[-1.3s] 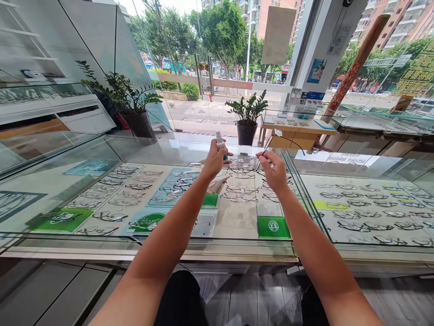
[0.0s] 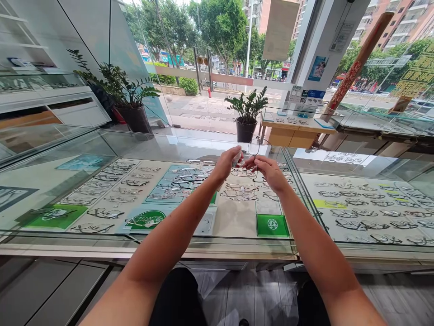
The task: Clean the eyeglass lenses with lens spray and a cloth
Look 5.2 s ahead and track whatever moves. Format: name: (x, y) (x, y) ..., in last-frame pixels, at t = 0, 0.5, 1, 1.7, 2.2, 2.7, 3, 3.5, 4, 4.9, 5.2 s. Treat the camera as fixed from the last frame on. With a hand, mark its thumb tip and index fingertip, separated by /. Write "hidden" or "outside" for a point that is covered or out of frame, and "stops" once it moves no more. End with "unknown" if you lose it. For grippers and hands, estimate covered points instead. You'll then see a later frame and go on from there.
small lens spray bottle: (237, 158) (242, 161) (221, 148) (221, 157) stops
beige cleaning cloth: (218, 182) (218, 182) (218, 182) (218, 182) (221, 181) (227, 169) (241, 172) (245, 175) (248, 174) (252, 169) (249, 170)
left hand: (242, 145)/(242, 159) (246, 152)/(243, 163) (224, 152)/(223, 152) (222, 157)/(216, 149) (224, 178)/(223, 173) (234, 154)/(230, 160) (247, 152)/(243, 159) (254, 160)/(256, 167) (259, 166)/(255, 171) (262, 162)/(257, 164) (257, 155)/(252, 165)
right hand: (253, 160)/(245, 164) (260, 152)/(252, 156) (262, 151)/(254, 155) (261, 152)/(253, 155) (260, 153)/(252, 156) (262, 152)/(254, 155) (263, 150)/(256, 153) (257, 154)/(250, 155) (260, 153)/(252, 154) (258, 154)/(248, 152) (257, 155)/(244, 154)

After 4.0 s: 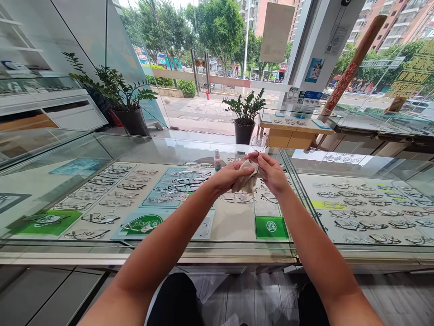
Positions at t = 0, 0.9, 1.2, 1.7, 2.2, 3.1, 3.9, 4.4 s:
beige cleaning cloth: (245, 177) (249, 173) (246, 173) (253, 173) (246, 171) (249, 171) (249, 172) (245, 168)
left hand: (256, 168)/(253, 174) (259, 165)/(254, 167) (254, 158)/(250, 167) (259, 166)/(256, 171) (256, 161)/(254, 162) (262, 168)/(257, 166) (262, 170)/(257, 167) (243, 149)/(246, 160)
right hand: (257, 156)/(249, 156) (255, 156)/(245, 155) (254, 158)/(241, 157) (257, 155)/(251, 157) (254, 157)/(246, 158) (255, 157)/(249, 159) (256, 158)/(255, 161) (255, 145)/(254, 148)

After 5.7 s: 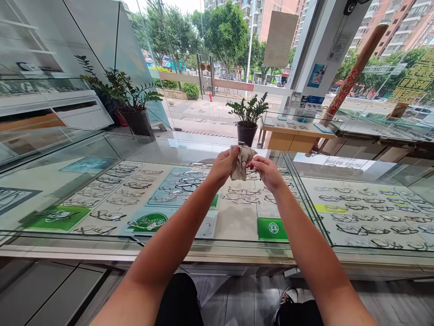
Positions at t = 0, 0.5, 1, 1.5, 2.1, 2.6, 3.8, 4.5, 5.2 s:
left hand: (239, 145)/(246, 154) (246, 153)/(247, 157) (252, 159)/(249, 157) (245, 149)/(244, 161) (249, 154)/(246, 156) (253, 156)/(245, 158) (243, 146)/(239, 161) (244, 148)/(241, 159) (245, 149)/(240, 159)
right hand: (250, 162)/(251, 166) (252, 162)/(252, 164) (250, 163)/(250, 165) (247, 166)/(245, 167) (247, 166)/(247, 167) (245, 166)/(245, 166) (242, 168)/(241, 169) stops

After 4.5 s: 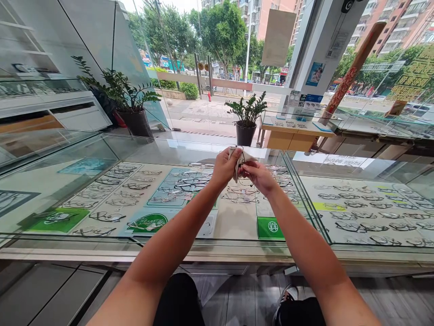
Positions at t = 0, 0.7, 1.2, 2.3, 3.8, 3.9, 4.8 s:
thin-framed eyeglasses: (242, 162) (242, 161) (248, 158) (250, 159) (247, 158) (248, 152) (253, 105)
beige cleaning cloth: (239, 163) (238, 163) (236, 158) (232, 164) (219, 154) (218, 149) (204, 104)
left hand: (242, 147)/(239, 158) (244, 149)/(239, 159) (226, 136)/(231, 146) (239, 145)/(237, 156) (245, 153)/(227, 137) (246, 150)/(227, 131) (233, 110)/(230, 92)
right hand: (241, 166)/(240, 167) (240, 167)/(239, 168) (255, 155)/(255, 159) (264, 149)/(262, 154) (253, 157)/(265, 140) (255, 152)/(267, 133) (267, 119)/(281, 83)

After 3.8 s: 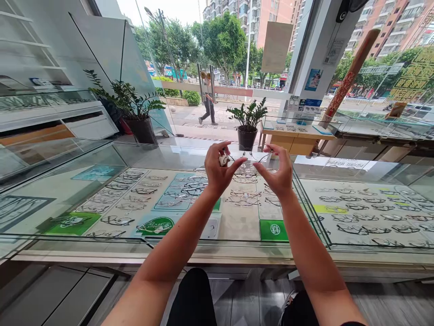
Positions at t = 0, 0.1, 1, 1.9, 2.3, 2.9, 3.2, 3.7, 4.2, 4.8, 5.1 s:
thin-framed eyeglasses: (248, 163) (250, 158) (253, 118) (260, 99) (262, 101) (258, 103) stops
beige cleaning cloth: (223, 160) (222, 156) (211, 118) (216, 120) (220, 120) stops
left hand: (246, 159)/(230, 144) (248, 156)/(230, 139) (236, 122)/(233, 107) (251, 121)/(226, 88) (252, 122)/(230, 91) unknown
right hand: (254, 163)/(265, 146) (256, 157)/(266, 140) (265, 129)/(277, 99) (270, 115)/(286, 88) (270, 114)/(284, 87) (273, 121)/(287, 92) (273, 121)/(283, 99) (273, 120)/(282, 97) (270, 121)/(278, 106) (274, 119)/(282, 99) (274, 119)/(279, 100)

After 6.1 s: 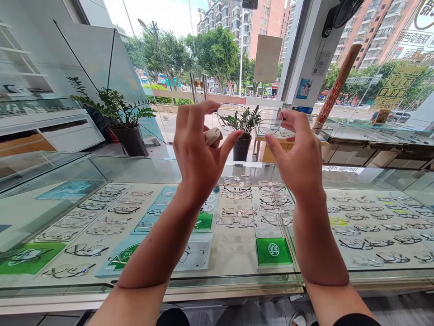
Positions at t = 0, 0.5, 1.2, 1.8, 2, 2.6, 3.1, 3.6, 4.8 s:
thin-framed eyeglasses: (251, 120) (252, 120) (246, 114) (251, 117) (252, 116) (251, 118) (254, 122) (253, 132) (252, 128)
beige cleaning cloth: (213, 137) (214, 137) (206, 133) (207, 140) (208, 139) (213, 139) (218, 138) (229, 144) (223, 139)
left hand: (244, 134)/(221, 109) (244, 131)/(220, 106) (237, 132)/(213, 102) (240, 135)/(212, 103) (244, 134)/(216, 104) (245, 136)/(220, 107) (245, 136)/(231, 108) (253, 147)/(245, 117) (252, 146)/(240, 116)
right hand: (266, 137)/(275, 113) (268, 137)/(276, 110) (289, 121)/(281, 115) (295, 118)/(288, 110) (295, 116)/(289, 114) (294, 115)/(288, 113) (283, 123)/(281, 110) (266, 134)/(264, 137) (265, 139)/(259, 145)

